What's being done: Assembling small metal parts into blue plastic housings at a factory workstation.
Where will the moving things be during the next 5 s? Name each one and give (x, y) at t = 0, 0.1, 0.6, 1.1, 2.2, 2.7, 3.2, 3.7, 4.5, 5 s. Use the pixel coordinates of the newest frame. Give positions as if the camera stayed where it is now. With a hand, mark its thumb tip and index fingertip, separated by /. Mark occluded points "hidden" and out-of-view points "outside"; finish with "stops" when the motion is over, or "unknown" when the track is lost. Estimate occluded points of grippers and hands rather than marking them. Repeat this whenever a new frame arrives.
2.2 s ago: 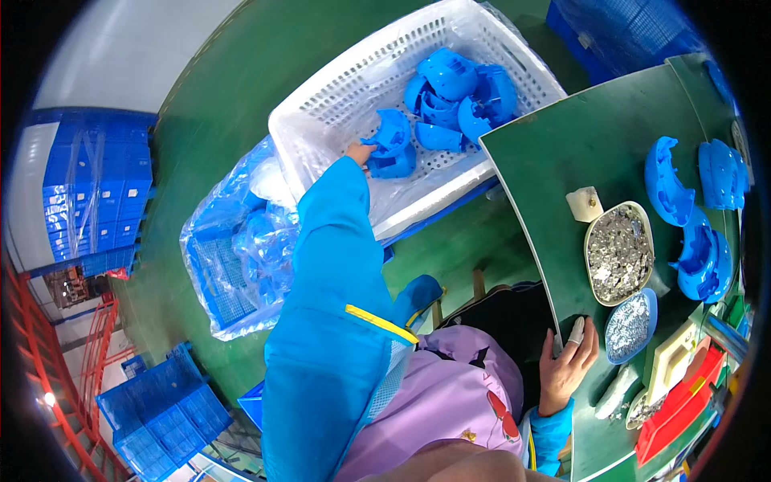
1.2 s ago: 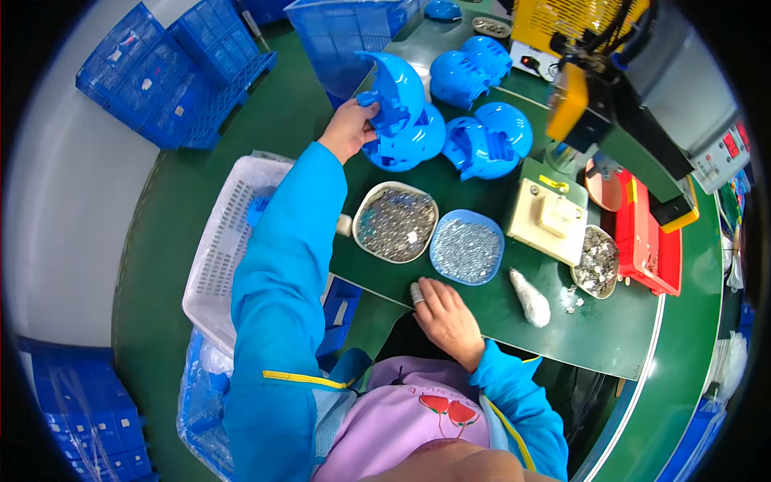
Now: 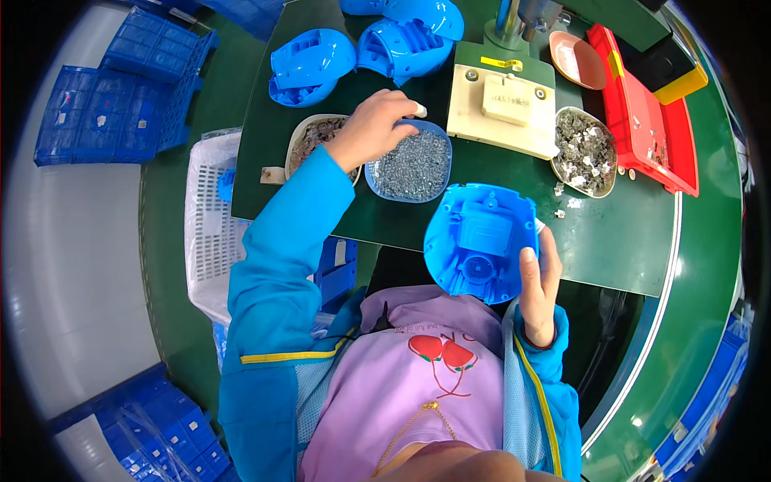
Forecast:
blue plastic housing: (482, 241) (472, 240) (466, 237) (463, 223) (466, 219) (467, 223) (471, 226) (481, 223) (506, 100) (517, 98)
left hand: (414, 130)/(421, 112) (419, 129)/(423, 114) (420, 126)/(421, 116) (447, 193)/(452, 183) (472, 187)/(469, 161) (476, 192)/(476, 165) (475, 193)/(471, 165) (448, 170)/(460, 162) (470, 47)/(470, 59) outside
right hand: (522, 249)/(523, 212) (509, 247)/(516, 209) (502, 246)/(509, 208) (500, 229)/(503, 198) (488, 238)/(510, 198) (494, 241)/(512, 200) (495, 245)/(515, 204) (553, 217)/(529, 192) (569, 97)/(551, 122) (670, 75)/(692, 64)

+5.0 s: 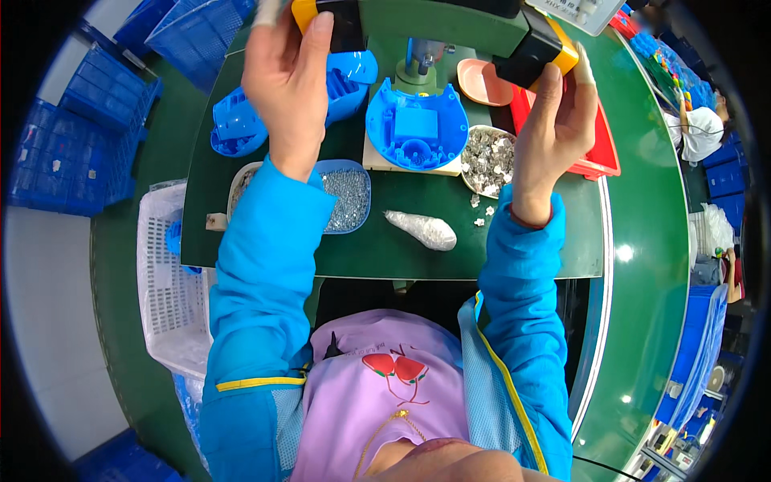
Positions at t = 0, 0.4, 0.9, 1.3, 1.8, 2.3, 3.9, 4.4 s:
blue plastic housing: (417, 127) (417, 127) (417, 127) (417, 127) (424, 198) (454, 192) (428, 206) (442, 191)
left hand: (323, 17)/outside (315, 24)/(282, 12) (309, 25)/(279, 12) (343, 104)/(357, 107) (388, 242)/(417, 197) (275, 207)/(263, 191) (261, 188)/(260, 179) (401, 227)/(394, 223)
right hand: (549, 69)/(574, 51) (556, 73)/(577, 67) (555, 74)/(580, 70) (505, 120)/(495, 116) (477, 195)/(470, 169) (474, 204)/(495, 173) (459, 198)/(472, 172) (448, 209)/(503, 177)

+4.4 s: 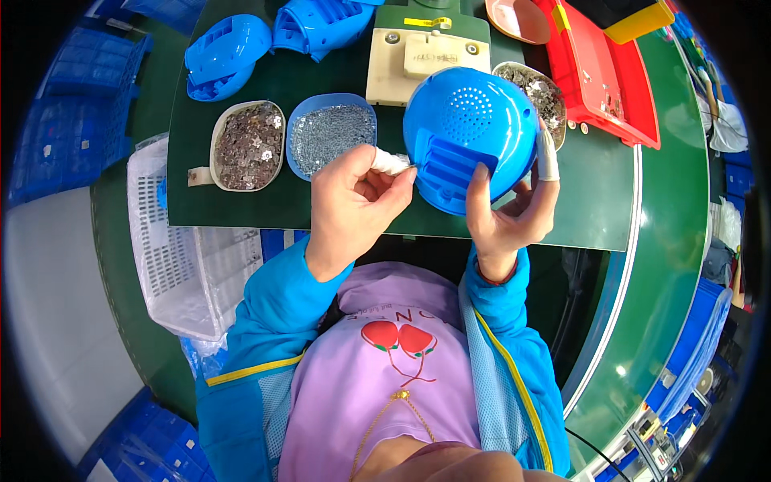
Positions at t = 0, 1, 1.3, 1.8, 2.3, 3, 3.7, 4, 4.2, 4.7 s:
blue plastic housing: (469, 139) (488, 140) (422, 162) (449, 170) (448, 198) (416, 212) (441, 171) stops
small metal spring contact: hidden hidden hidden (510, 180) (521, 180) (522, 166) (527, 177) (488, 226) (493, 222) (492, 200)
left hand: (413, 178)/(405, 174) (431, 174)/(407, 146) (372, 191)/(350, 125) (402, 197)/(378, 128) (415, 215)/(396, 164) (351, 217)/(340, 177) (366, 171)/(349, 156) (463, 229)/(471, 201) (473, 224)/(483, 207) (477, 206)/(481, 195)
right hand: (474, 161)/(547, 131) (479, 170)/(563, 152) (471, 194)/(501, 155) (506, 186)/(517, 180) (523, 182)/(524, 173) (504, 176)/(515, 170) (508, 178)/(520, 174) (465, 238)/(484, 211) (475, 238)/(493, 224) (495, 228)/(503, 201)

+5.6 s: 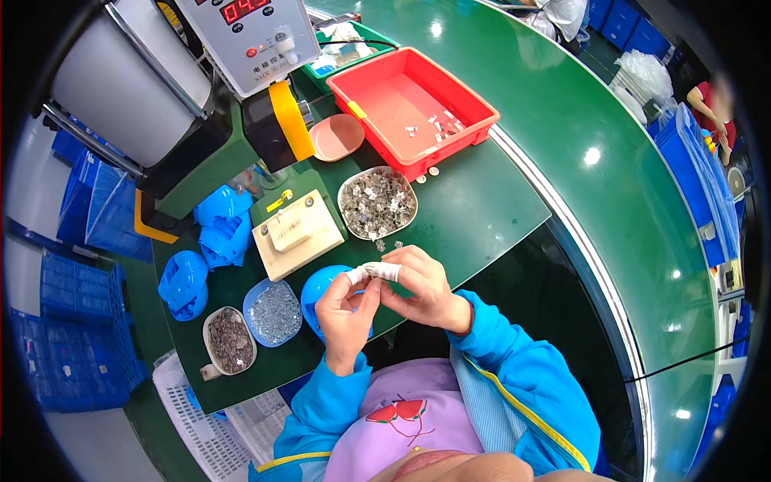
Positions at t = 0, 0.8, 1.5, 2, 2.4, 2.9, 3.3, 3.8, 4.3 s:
small metal spring contact: (371, 276) (382, 276) (397, 278) (393, 268) (393, 268) (397, 264) (393, 268) (391, 260) (389, 251)
left hand: (375, 282)/(374, 269) (374, 282)/(374, 274) (390, 290)/(390, 282) (397, 280)/(389, 268) (386, 277)/(383, 267) (389, 277)/(389, 267) (388, 275)/(385, 258) (388, 271)/(383, 260) (390, 262)/(384, 260)
right hand: (382, 285)/(374, 266) (389, 280)/(387, 251) (394, 278)/(389, 254) (402, 271)/(396, 249) (397, 266)/(397, 247) (401, 256)/(404, 232) (398, 261)/(396, 238) (393, 255)/(387, 237) (400, 252)/(401, 230)

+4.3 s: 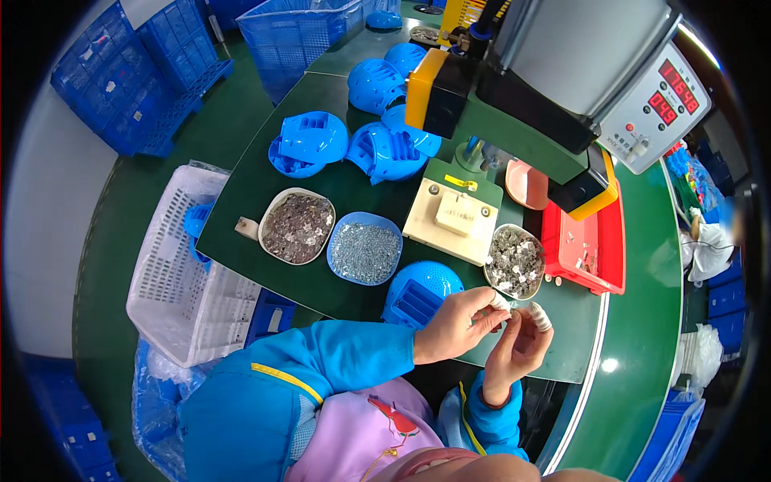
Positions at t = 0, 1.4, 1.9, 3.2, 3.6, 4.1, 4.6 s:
small metal spring contact: (511, 310) (515, 335) (522, 339) (532, 332) (527, 326) stops
left hand: (505, 317)/(502, 312) (507, 321)/(514, 325) (513, 328)/(516, 328) (524, 331)/(527, 327) (519, 327)/(520, 312) (514, 333)/(520, 318) (511, 336)/(521, 326)
right hand: (514, 317)/(533, 306) (516, 340)/(545, 317) (522, 344)/(547, 320) (533, 335)/(546, 335) (523, 331)/(540, 330) (518, 337)/(538, 335) (521, 334)/(525, 310)

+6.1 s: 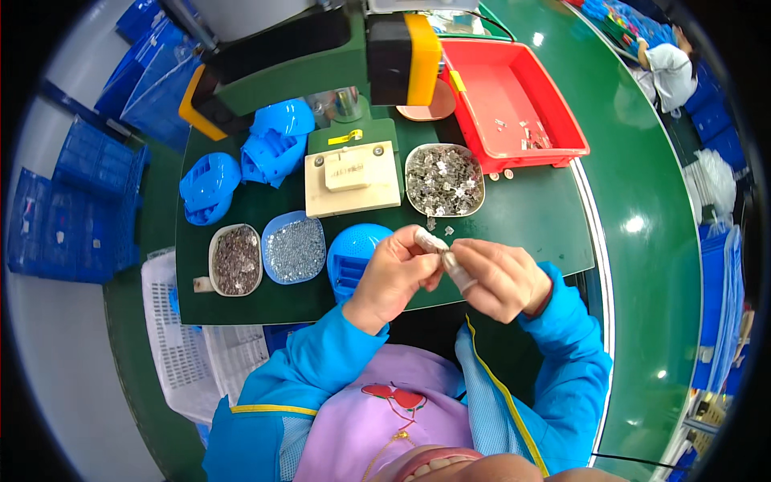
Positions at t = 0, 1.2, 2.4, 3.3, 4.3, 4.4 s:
small metal spring contact: (443, 252) (468, 243) (485, 256) (495, 267) (489, 272) (486, 271)
left hand: (437, 255)/(439, 250) (458, 252)/(469, 243) (476, 259)/(478, 248) (478, 273)/(484, 262) stops
right hand: (462, 274)/(468, 269) (470, 247)/(464, 234) (487, 272)/(488, 248) (502, 260)/(490, 271) (497, 276)/(503, 250) (489, 282)/(496, 254)

